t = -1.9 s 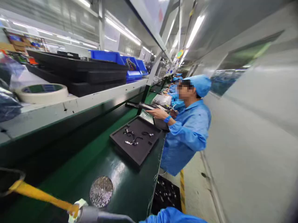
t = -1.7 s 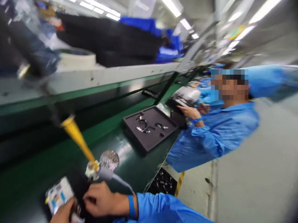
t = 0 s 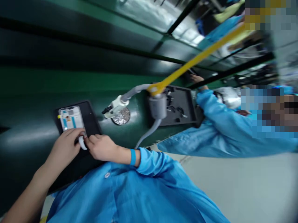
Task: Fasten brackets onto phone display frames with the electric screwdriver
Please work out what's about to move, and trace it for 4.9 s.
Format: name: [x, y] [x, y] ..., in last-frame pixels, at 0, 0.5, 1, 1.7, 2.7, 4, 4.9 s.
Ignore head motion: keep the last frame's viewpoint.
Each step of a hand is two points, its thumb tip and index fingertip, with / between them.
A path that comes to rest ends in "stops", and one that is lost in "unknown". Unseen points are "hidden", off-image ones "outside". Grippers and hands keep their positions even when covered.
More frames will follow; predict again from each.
silver phone display frame with blue strips: [72, 123] [74, 123] [74, 126] [78, 135] [83, 126] stops
shallow black work tray: [80, 129] [80, 129] [82, 136] [90, 149] [88, 131] stops
left hand: [79, 139]/[86, 132] [77, 143]/[72, 130] [77, 143]/[59, 128] [78, 144]/[68, 123] [79, 143]/[78, 137] [94, 150]/[92, 139] outside
right hand: [90, 146]/[85, 137] [89, 143]/[85, 134] [93, 146]/[87, 143] [110, 144]/[103, 142] [92, 132]/[88, 131] [90, 127]/[89, 123] [89, 128]/[88, 121]

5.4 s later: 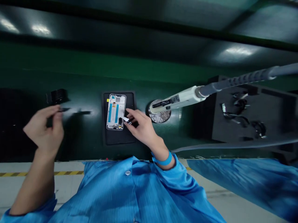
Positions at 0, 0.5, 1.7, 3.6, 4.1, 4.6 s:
small black bracket: [64, 110] [119, 135] [117, 128] hidden [147, 123] hidden
white electric screwdriver: [178, 100] [178, 100] [178, 100] hidden [213, 103] [229, 108]
left hand: [64, 114]/[62, 109] [113, 138]/[117, 134] [112, 126]/[112, 126] unknown
right hand: [126, 121]/[124, 110] [120, 139]/[118, 134] [121, 125]/[120, 127] unknown

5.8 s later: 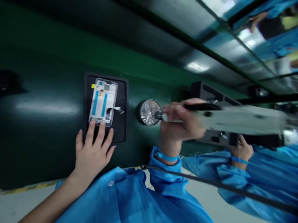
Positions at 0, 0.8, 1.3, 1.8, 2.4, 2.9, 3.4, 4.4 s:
small black bracket: [100, 121] [105, 122] [107, 122] [103, 121] [106, 120] [109, 121] stops
white electric screwdriver: [228, 120] [117, 116] [118, 117] [118, 117] [92, 127] [93, 141] [102, 131] [68, 148]
right hand: [174, 107]/[181, 103] [88, 116]/[92, 113] unknown

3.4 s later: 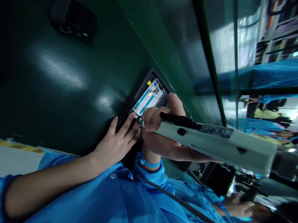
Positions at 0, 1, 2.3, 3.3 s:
white electric screwdriver: [210, 141] [202, 147] [222, 144] [228, 169]
right hand: [140, 129]/[159, 89] [161, 165]/[154, 117] [143, 123]/[142, 121] [134, 118]/[136, 124]

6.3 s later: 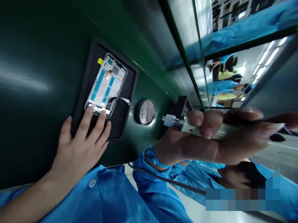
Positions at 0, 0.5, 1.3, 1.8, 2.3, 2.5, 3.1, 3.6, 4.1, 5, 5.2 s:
white electric screwdriver: [237, 131] [149, 118] [136, 113] hidden [121, 121] hidden [111, 138] hidden hidden [134, 136] [140, 139]
right hand: [271, 127]/outside [91, 109]/[89, 75] [113, 86]/[105, 92] [96, 100]/[99, 100] [106, 111]/[120, 77] [65, 96]/[81, 73] [74, 126]/[82, 107] [77, 166]/[66, 119] unknown

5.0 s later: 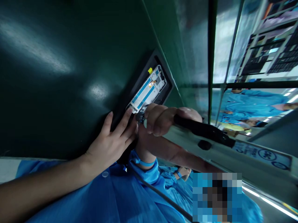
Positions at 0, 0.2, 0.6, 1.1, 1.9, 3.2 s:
white electric screwdriver: [221, 152] [217, 155] [221, 146] [222, 146] [231, 151] [235, 177]
right hand: [153, 130]/[154, 108] [141, 124]/[142, 117] [116, 107]/[123, 91] [103, 117]/[117, 103] [143, 121]/[141, 117] [134, 111]/[133, 116]

